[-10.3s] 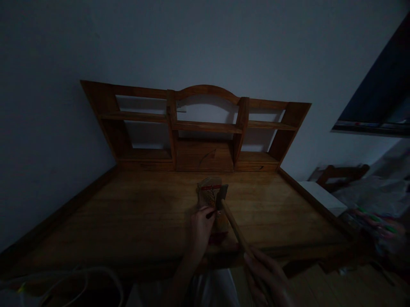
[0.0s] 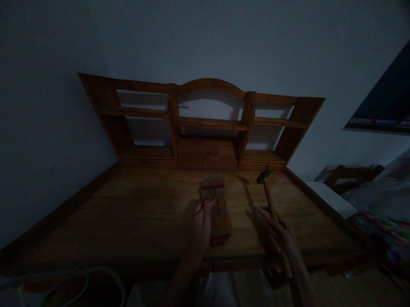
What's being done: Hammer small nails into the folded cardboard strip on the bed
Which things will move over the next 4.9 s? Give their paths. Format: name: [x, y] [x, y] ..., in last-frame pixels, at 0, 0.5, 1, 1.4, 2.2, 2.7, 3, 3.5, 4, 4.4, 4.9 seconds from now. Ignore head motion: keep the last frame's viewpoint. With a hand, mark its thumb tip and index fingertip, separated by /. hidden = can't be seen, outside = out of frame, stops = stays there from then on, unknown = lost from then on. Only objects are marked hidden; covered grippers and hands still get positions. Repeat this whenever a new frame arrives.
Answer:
folded brown cardboard strip with red print: [217, 210] [217, 210] [217, 210] [215, 210] [215, 208] [217, 202] [218, 197] [218, 198] [215, 211] stops
left hand: [208, 204]/[216, 200] [210, 204]/[219, 202] [210, 205]/[218, 200] [200, 204]/[198, 200] [210, 204]/[207, 199] [209, 202]/[206, 195] [209, 200]/[206, 193] [209, 200]/[206, 193] [208, 205]/[205, 200] [204, 196]/[212, 189] [211, 201]/[221, 199]
right hand: [268, 217]/[263, 209] [269, 217]/[263, 210] [270, 218]/[265, 210] [273, 217]/[265, 210] [273, 217]/[266, 211] [274, 216]/[268, 215] [273, 216]/[267, 214] stops

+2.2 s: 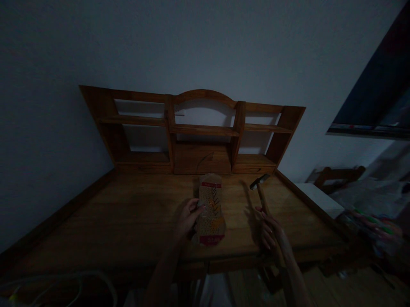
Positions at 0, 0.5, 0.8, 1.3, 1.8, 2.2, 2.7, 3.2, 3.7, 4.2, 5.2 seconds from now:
folded brown cardboard strip with red print: [210, 210] [211, 204] [212, 199] [212, 200] [210, 213] stops
left hand: [204, 206]/[202, 201] [203, 204]/[201, 197] [204, 202]/[201, 196] [203, 202]/[201, 196] [203, 208]/[200, 203] [199, 198]/[207, 191] [206, 203]/[214, 200] [207, 204]/[214, 203] [209, 204]/[216, 202] [209, 205]/[217, 202] [204, 205]/[214, 197]

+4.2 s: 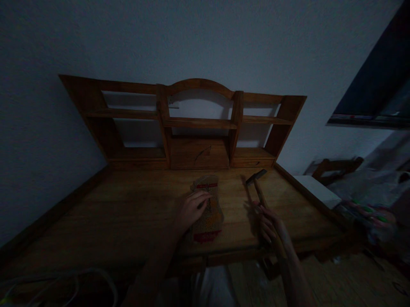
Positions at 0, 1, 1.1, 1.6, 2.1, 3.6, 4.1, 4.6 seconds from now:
wooden-handled hammer: [265, 207] [265, 208] [265, 207] [265, 207] [265, 207] [266, 208] [269, 209] [308, 222]
folded brown cardboard strip with red print: [208, 210] [208, 210] [208, 210] [208, 210] [208, 210] [209, 209] [209, 207] [234, 199]
left hand: [206, 201]/[214, 197] [201, 201]/[212, 193] [201, 201]/[211, 192] [201, 200]/[212, 191] [200, 200]/[211, 189] [206, 209]/[201, 211] [202, 196]/[200, 189] [227, 195]/[226, 186]
right hand: [261, 208]/[255, 205] [261, 209]/[255, 205] [261, 209]/[255, 205] [261, 209]/[255, 205] [261, 209]/[256, 205] [263, 210]/[257, 208] [264, 210]/[261, 211] [309, 234]/[299, 223]

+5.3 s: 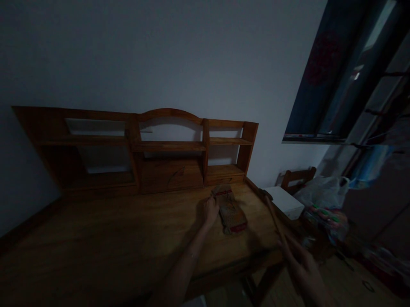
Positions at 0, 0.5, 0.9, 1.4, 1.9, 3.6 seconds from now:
wooden-handled hammer: [281, 230] [213, 218] [215, 213] [216, 214] [215, 213] [217, 217]
left hand: [217, 200]/[217, 200] [177, 200]/[179, 196] [176, 201]/[178, 197] stops
right hand: [281, 244]/[279, 234] [216, 223]/[217, 216] [217, 219]/[220, 215] [216, 219]/[220, 213] [221, 221]/[219, 210] [253, 251]/[250, 234]

